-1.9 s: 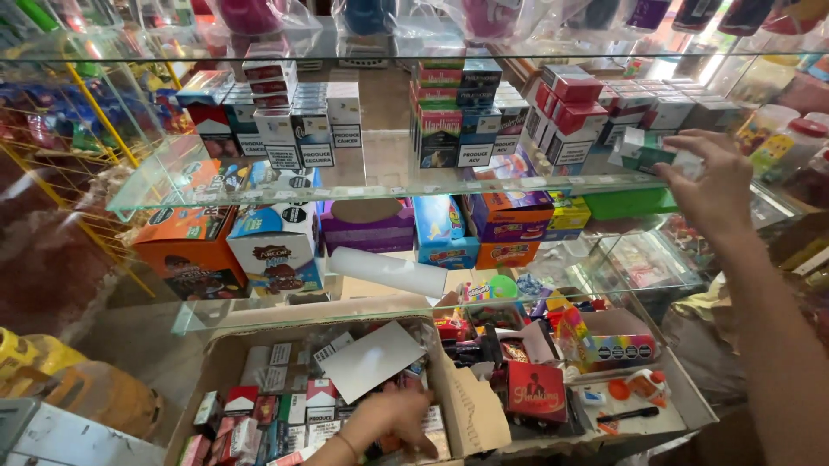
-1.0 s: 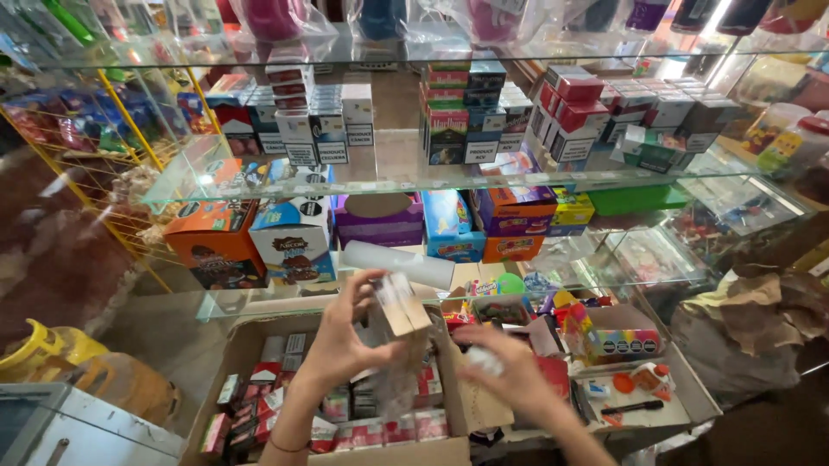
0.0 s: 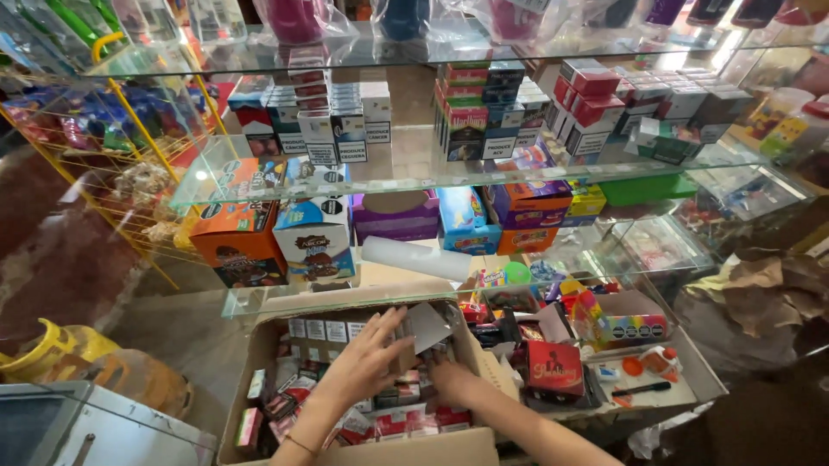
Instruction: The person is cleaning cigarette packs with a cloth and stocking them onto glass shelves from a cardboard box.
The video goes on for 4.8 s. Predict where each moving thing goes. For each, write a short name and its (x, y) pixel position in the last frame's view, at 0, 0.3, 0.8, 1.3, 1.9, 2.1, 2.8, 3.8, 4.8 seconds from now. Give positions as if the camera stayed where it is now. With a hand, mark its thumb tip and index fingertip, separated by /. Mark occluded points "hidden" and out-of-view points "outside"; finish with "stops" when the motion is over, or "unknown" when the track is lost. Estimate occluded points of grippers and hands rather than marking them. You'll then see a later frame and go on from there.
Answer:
white cleaning cloth: (444, 353) (440, 343) (433, 329) (436, 333) (486, 306) (477, 278) (442, 245) (441, 281) (453, 340)
white paper sheet: (425, 328) (420, 332) (397, 357) (411, 348) stops
pink and green Marlboro pack: hidden (402, 383) (402, 383) (403, 369) (433, 253) (444, 272) (445, 289) (422, 262) (418, 262)
left hand: (398, 372)/(411, 343) (375, 349)/(397, 339) (396, 408)/(393, 380) (399, 387)/(393, 368) (417, 254)/(436, 246) (448, 277)/(448, 264) (431, 262)/(450, 252) (428, 284)/(428, 277) (442, 281)/(401, 251)
right hand: (426, 412)/(424, 358) (421, 391)/(418, 370) (417, 349)/(421, 343) (422, 326)/(422, 321) (483, 305)/(501, 278) (466, 271)/(467, 261) (446, 254)/(438, 232) (434, 290)/(429, 260) (463, 337)/(451, 326)

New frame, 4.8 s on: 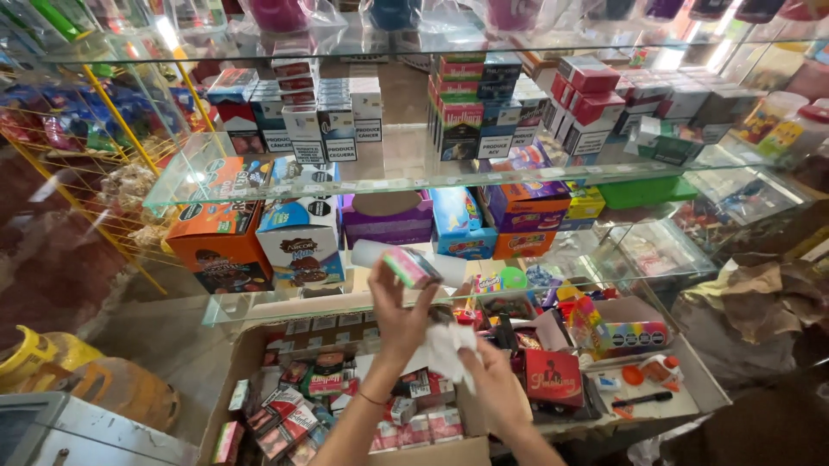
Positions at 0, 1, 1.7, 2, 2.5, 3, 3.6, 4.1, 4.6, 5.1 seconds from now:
white cleaning cloth: (448, 351) (431, 388) (442, 381) (447, 373) (444, 374) (440, 379) (414, 318) (411, 301) (414, 283) (429, 304)
pink and green Marlboro pack: (411, 268) (415, 109) stops
pink and green Marlboro pack: (328, 377) (328, 377) (328, 377) (328, 377) (327, 378) (392, 341) (403, 296) (394, 313) (410, 326) (425, 271)
left hand: (436, 288)/(392, 256) (388, 131)/(398, 80) (397, 129)/(393, 72) (456, 235)/(449, 227) (346, 401)/(340, 360) (403, 346)/(389, 327) (388, 284)/(410, 277) (384, 293)/(405, 281) (395, 294)/(425, 277) (396, 279)/(448, 284)
right hand: (459, 348)/(446, 336) (441, 374)/(428, 363) (454, 367)/(440, 367) (458, 368)/(446, 353) (457, 370)/(448, 351) (451, 377)/(439, 364) (401, 407)/(402, 341) (402, 400)/(401, 325) (414, 382)/(405, 306) (419, 394)/(419, 323)

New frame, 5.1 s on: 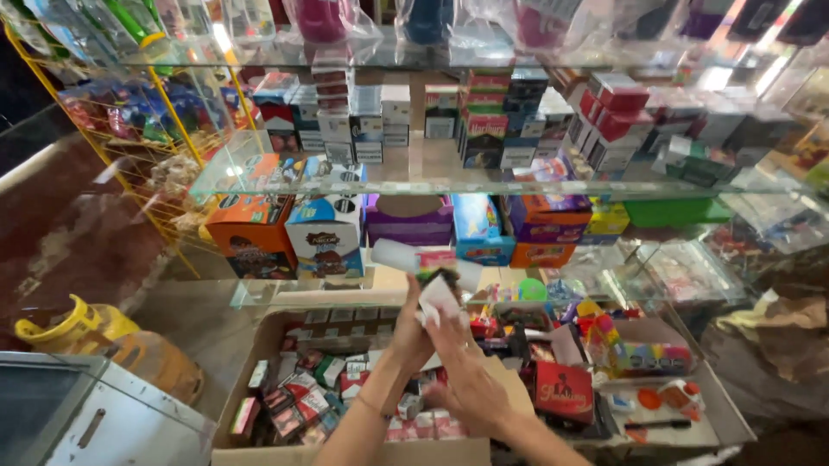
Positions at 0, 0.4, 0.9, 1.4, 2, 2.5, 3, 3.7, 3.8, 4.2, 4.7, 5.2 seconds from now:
white cleaning cloth: (439, 302) (443, 271) (433, 254) (451, 266) (472, 280) (475, 276) (441, 308) (462, 287) (463, 298) (468, 333) (463, 342) (424, 366)
pink and green Marlboro pack: (438, 269) (433, 272) (428, 276) (424, 279) (444, 286) (440, 283) (423, 285) (437, 294) (442, 296) (447, 304) (431, 297) (434, 138)
left hand: (410, 276)/(460, 285) (424, 270)/(460, 260) (410, 272)/(455, 269) (422, 279)/(438, 294) (452, 293)/(443, 276) (451, 291)/(439, 277) (415, 286)/(447, 279) (409, 286)/(450, 274) (417, 304)/(450, 272) (440, 332)/(449, 282) (430, 324)/(427, 276) (440, 153)/(417, 108)
right hand: (422, 386)/(429, 319) (424, 299)/(429, 260) (416, 282)/(421, 243) (437, 301)/(432, 265) (478, 295)/(477, 266) (483, 283)/(465, 267) (438, 325)/(426, 298) (461, 296)/(462, 267) (463, 306)/(465, 286) (464, 307)/(456, 299) (455, 325)/(440, 316) (432, 359)/(418, 350)

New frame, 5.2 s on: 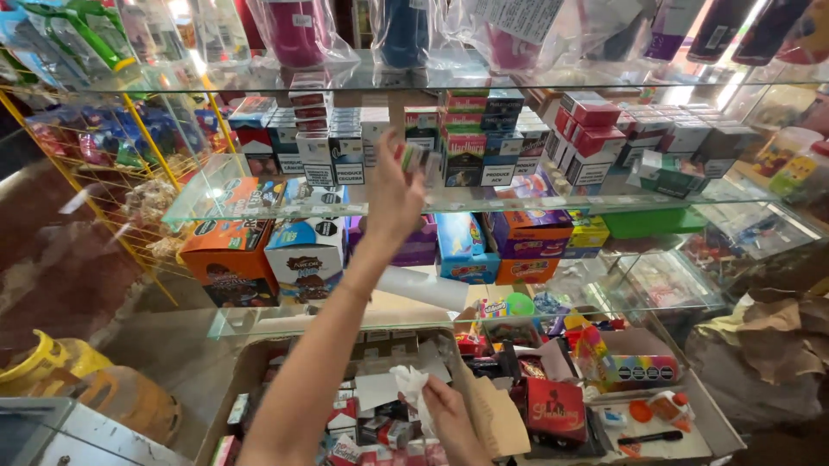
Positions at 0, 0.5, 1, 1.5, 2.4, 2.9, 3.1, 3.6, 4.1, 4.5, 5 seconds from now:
white cleaning cloth: (413, 392) (412, 397) (411, 395) (419, 396) (424, 393) (431, 388) (458, 348) (416, 280) (404, 338) (434, 301) (459, 281)
pink and green Marlboro pack: (416, 160) (430, 137) (430, 135) (422, 138) stops
white and red Chesterfield pack: hidden hidden hidden hidden (371, 356) (398, 333) (414, 316) (416, 315) (417, 314) (425, 312) (422, 323)
left hand: (422, 175)/(398, 131) (394, 147)/(420, 135) (389, 157)/(422, 105) (335, 385)/(328, 374) (390, 378)/(370, 355) (382, 314)/(403, 317) (400, 300)/(426, 292) (412, 302)/(435, 290) (397, 304)/(419, 286) (430, 327)/(428, 292) (414, 324)/(426, 292)
right hand: (422, 385)/(407, 376) (421, 390)/(408, 385) (425, 386)/(417, 378) (433, 389)/(432, 403) (437, 393)/(423, 384) (432, 388)/(433, 373) (466, 350)/(462, 340) (386, 358)/(403, 294) (389, 397)/(399, 343) (430, 332)/(430, 299) (462, 308)/(459, 283)

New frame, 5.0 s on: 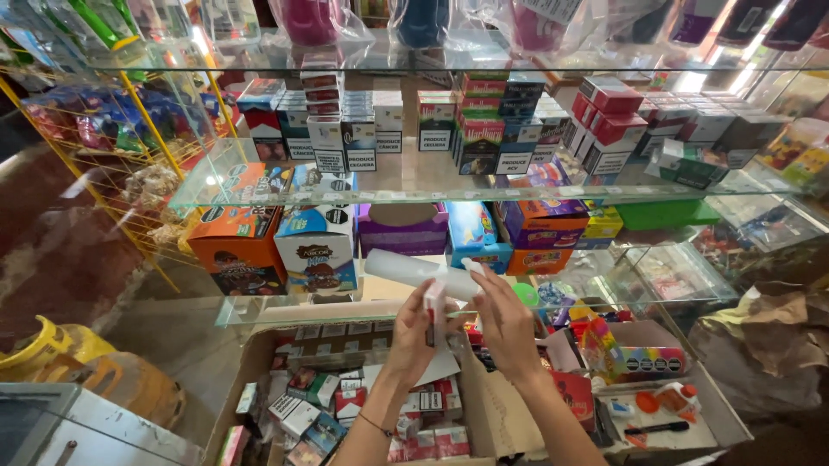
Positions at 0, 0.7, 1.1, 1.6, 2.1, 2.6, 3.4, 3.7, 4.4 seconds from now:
white cleaning cloth: (473, 269) (436, 315) (425, 298) (413, 277) (427, 320) (448, 295) (456, 167) (427, 152) hidden
white and red Chesterfield pack: (434, 312) (415, 294) (409, 285) (408, 286) (407, 288) (410, 292) (426, 151) (403, 140) (386, 134)
left hand: (427, 312)/(438, 280) (415, 300)/(419, 286) (399, 294)/(438, 292) (387, 296)/(422, 278) (390, 290)/(428, 288) (393, 288)/(423, 277) (369, 166)/(342, 148) (347, 163)/(296, 136) (350, 163)/(304, 143)
right hand: (476, 297)/(472, 272) (425, 366)/(422, 331) (405, 367)/(408, 318) (385, 358)/(392, 300) (424, 361)/(415, 345) (451, 331)/(441, 327) (427, 162)/(434, 153) (408, 150)/(411, 142) (392, 152)/(401, 161)

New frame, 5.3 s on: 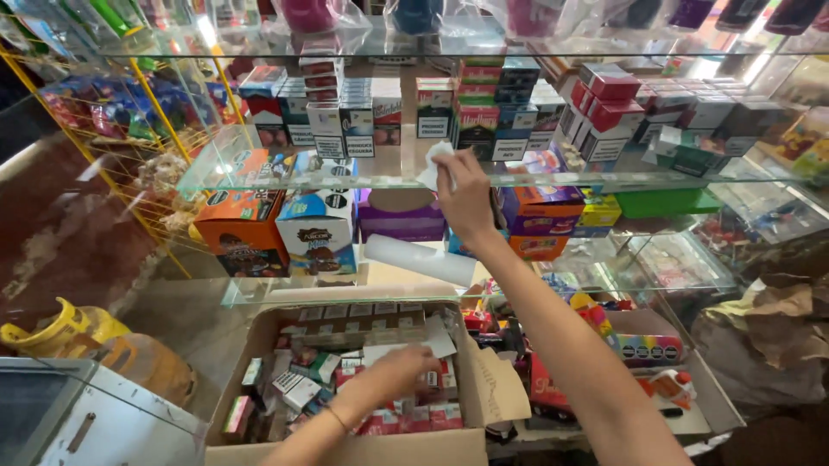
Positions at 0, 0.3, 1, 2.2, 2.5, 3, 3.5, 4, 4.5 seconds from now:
white cleaning cloth: (435, 164) (438, 166) (444, 243) (466, 236) (448, 245) (480, 283) (446, 279) (451, 296) (415, 287)
white and red Chesterfield pack: hidden (429, 378) (425, 227) (430, 253) (423, 257) (447, 272) (428, 285) (405, 267) (432, 270)
left hand: (428, 390)/(433, 376) (421, 383)/(420, 383) (425, 237)/(426, 224) (448, 266)/(397, 218) (446, 275)/(377, 202) (448, 291)/(413, 220) (433, 279)/(426, 257) (390, 257)/(384, 243) (392, 265)/(428, 243)
right hand: (440, 165)/(432, 159) (445, 167)/(436, 158) (450, 269)/(426, 244) (470, 255)/(437, 242) (463, 265)/(423, 255) (460, 275)/(455, 251) (446, 300)/(444, 271) (454, 296)/(448, 270) (404, 335)/(408, 277)

